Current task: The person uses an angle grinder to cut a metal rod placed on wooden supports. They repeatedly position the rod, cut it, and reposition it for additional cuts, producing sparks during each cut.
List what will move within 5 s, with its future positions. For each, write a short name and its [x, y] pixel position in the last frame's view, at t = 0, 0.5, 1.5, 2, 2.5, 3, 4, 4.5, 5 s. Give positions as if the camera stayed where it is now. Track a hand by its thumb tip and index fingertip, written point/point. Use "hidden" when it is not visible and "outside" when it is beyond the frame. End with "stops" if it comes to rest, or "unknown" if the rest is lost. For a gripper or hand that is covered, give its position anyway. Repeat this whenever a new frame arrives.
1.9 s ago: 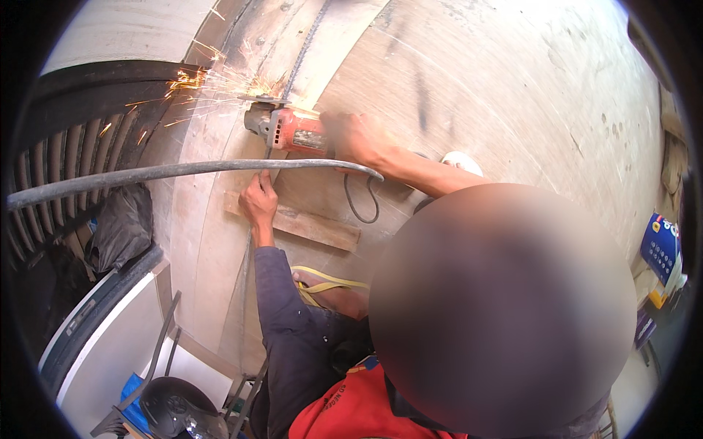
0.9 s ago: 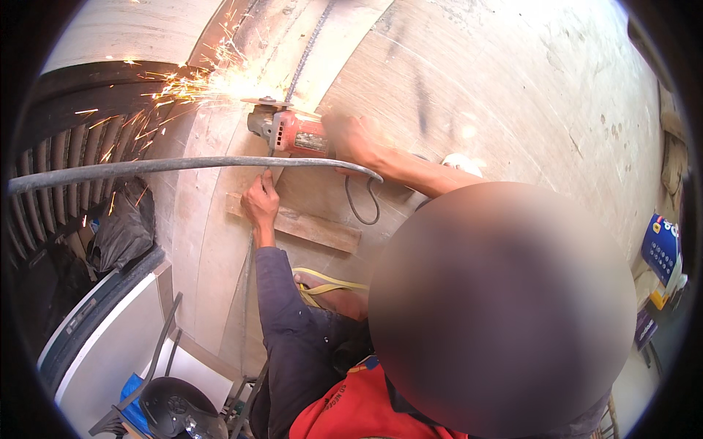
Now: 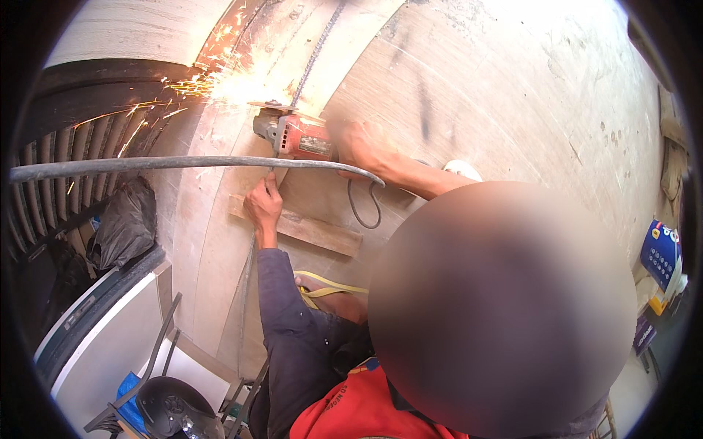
red angle grinder: [301, 135] [301, 135] [301, 135] [300, 135] [300, 135] [284, 162] [319, 100] [375, 74] [408, 68]
long steel rebar rod: [272, 171] [272, 172] [272, 169] [271, 170] [272, 169] [263, 197] [272, 201] stops
left hand: [273, 173]/[270, 185] [273, 174]/[269, 186] [272, 172]/[271, 184] [272, 173]/[271, 185] [273, 173]/[271, 186] [269, 186]/[265, 186] [336, 163]/[356, 127] [416, 139]/[378, 114] [438, 140]/[388, 107]
right hand: [334, 159]/[339, 132] [340, 160]/[345, 137] [341, 166]/[346, 138] [340, 160]/[344, 136] [341, 167]/[344, 136] [331, 183]/[324, 153] [339, 153]/[321, 118] [398, 54]/[363, 64] [408, 79]/[393, 78]

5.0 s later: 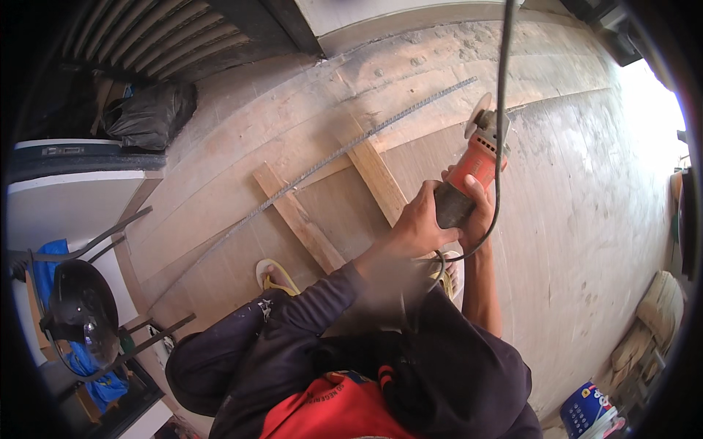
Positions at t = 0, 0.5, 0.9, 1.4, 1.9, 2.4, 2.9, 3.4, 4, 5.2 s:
red angle grinder: [475, 167] [495, 166] [504, 175] [520, 157] [511, 130] [530, 142] stops
long steel rebar rod: [286, 190] [286, 190] [286, 190] [286, 190] [286, 190] [313, 179] [315, 177] [317, 176] [321, 181] [328, 192]
left hand: [460, 230]/[441, 184] [470, 222]/[457, 187] [496, 223]/[475, 179] [501, 216]/[491, 167] [388, 172]/[381, 153] [316, 180]/[308, 170] [315, 175]/[310, 170] [314, 177]/[308, 170] [324, 175]/[314, 187] [331, 185]/[314, 197]
right hand: [472, 176]/[459, 166] [491, 184]/[478, 179] [495, 181]/[478, 174] [509, 168]/[505, 164] [503, 138]/[501, 134] [523, 143]/[519, 141] [522, 152]/[524, 152] [521, 155]/[523, 160] [534, 202]/[530, 203] [451, 89]/[492, 100]

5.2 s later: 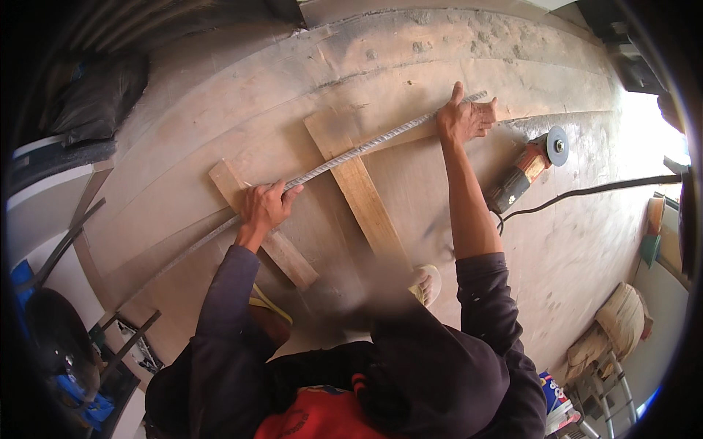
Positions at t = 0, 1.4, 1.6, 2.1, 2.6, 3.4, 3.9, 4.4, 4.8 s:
long steel rebar rod: [294, 183] [291, 183] [293, 186] [293, 182] [294, 183] [269, 187] [236, 208] [272, 168] [308, 154]
short steel rebar piece: hidden hidden hidden hidden hidden [425, 186] [449, 279] [393, 357] [335, 407]
left hand: [300, 186]/[279, 197] [302, 185]/[281, 194] [302, 189]/[281, 198] [296, 183]/[281, 191] [304, 184]/[284, 194] [298, 177]/[278, 183] [227, 191]/[218, 179] [290, 163]/[293, 150] [300, 203]/[288, 170]
right hand: [453, 84]/[496, 104] [464, 85]/[457, 89] [457, 96]/[461, 109] [467, 113]/[466, 104] [494, 84]/[486, 92] [454, 208]/[458, 205] [467, 300]/[458, 290] [388, 383]/[384, 374] [321, 416]/[319, 409]

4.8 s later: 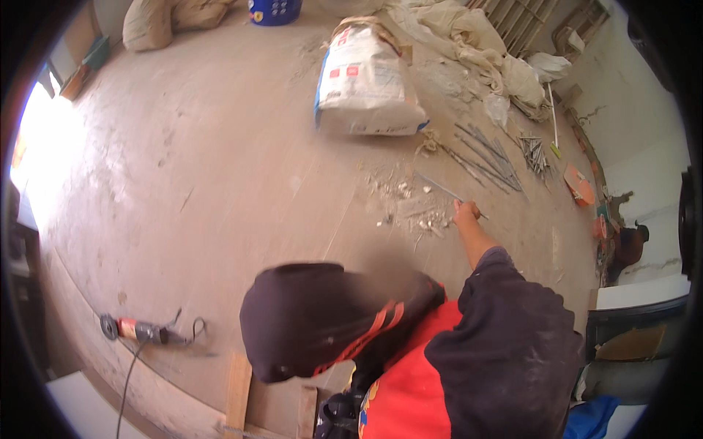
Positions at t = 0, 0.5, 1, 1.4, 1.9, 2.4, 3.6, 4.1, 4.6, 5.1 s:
red angle grinder: [132, 329] [132, 329] [132, 329] [132, 329] [132, 329] [132, 329] [132, 329] [132, 329] [129, 317] [141, 345]
long steel rebar rod: [250, 435] [285, 437] [317, 436] outside [331, 434] [305, 428] [308, 431] [293, 435] outside outside
long pale wooden plank: [237, 395] [237, 395] [237, 395] [237, 395] [237, 395] [236, 403] [240, 428] stops
short brownish wooden plank: [308, 412] [308, 412] [308, 412] [308, 412] [308, 412] [308, 412] [306, 436] stops
left hand: [279, 414]/[272, 428] [278, 393]/[271, 406] [342, 433]/outside [331, 437]/outside [382, 435]/[384, 437] [355, 433]/[360, 434] [337, 431]/[343, 432] [342, 432]/[341, 436] [317, 433]/[314, 433] [217, 393]/[213, 392]
right hand: [470, 201]/[466, 205] [459, 174]/[454, 183] [295, 249]/[290, 241] [249, 341]/[241, 334] [249, 353]/[242, 348] [259, 359]/[226, 366] [321, 395]/[304, 404] [220, 371]/[211, 371] [155, 331]/[134, 302] [155, 347]/[160, 341]

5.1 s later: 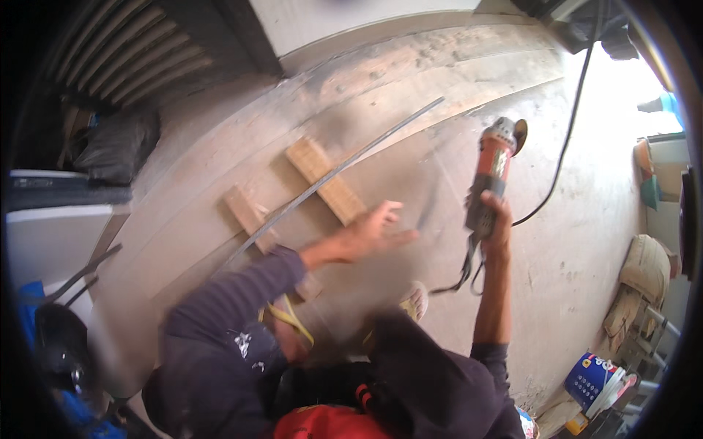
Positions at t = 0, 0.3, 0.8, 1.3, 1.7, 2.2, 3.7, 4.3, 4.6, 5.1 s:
red angle grinder: [493, 170] [466, 175] [454, 190] [467, 226] [469, 217] [472, 233] [462, 233] [427, 197] [375, 184] [342, 196]
left hand: [409, 237]/[396, 205] [474, 273]/[461, 204] [442, 269]/[414, 207] [445, 295]/[438, 225] [451, 284]/[438, 221] [453, 293]/[437, 243] [447, 293]/[438, 238] [402, 246]/[391, 226] [256, 210]/[256, 212] [278, 211]/[275, 207]
right hand: [486, 195]/[477, 189] [474, 240]/[450, 182] [497, 205]/[439, 176] [507, 239]/[454, 200] [502, 227]/[463, 199] [505, 234]/[466, 212] [459, 270]/[439, 229] [418, 226]/[414, 195] [375, 219]/[384, 190] [357, 231]/[358, 197]

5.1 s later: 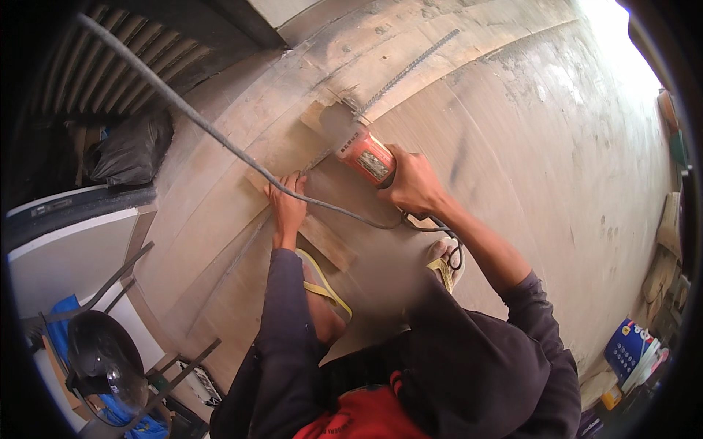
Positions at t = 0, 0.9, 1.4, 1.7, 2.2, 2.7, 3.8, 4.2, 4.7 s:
red angle grinder: [365, 154] [358, 159] [359, 158] [361, 156] [346, 153] [357, 170] [354, 156] stops
long steel rebar rod: [300, 176] [306, 176] [304, 176] [303, 173] [304, 179] [304, 179] [313, 166] [312, 166] [305, 174]
left hand: [302, 180]/[299, 176] [303, 181]/[300, 179] [304, 178]/[298, 178] [304, 177]/[297, 170] [382, 225]/[387, 194] [412, 247]/[417, 216] [310, 167]/[302, 170] stops
right hand: [386, 191]/[384, 154] [378, 193]/[383, 168] [378, 192]/[384, 170] [378, 193]/[383, 165] [365, 195]/[369, 164] [384, 217]/[381, 168] [376, 197]/[379, 164] [376, 196]/[382, 163] [376, 194]/[385, 169]

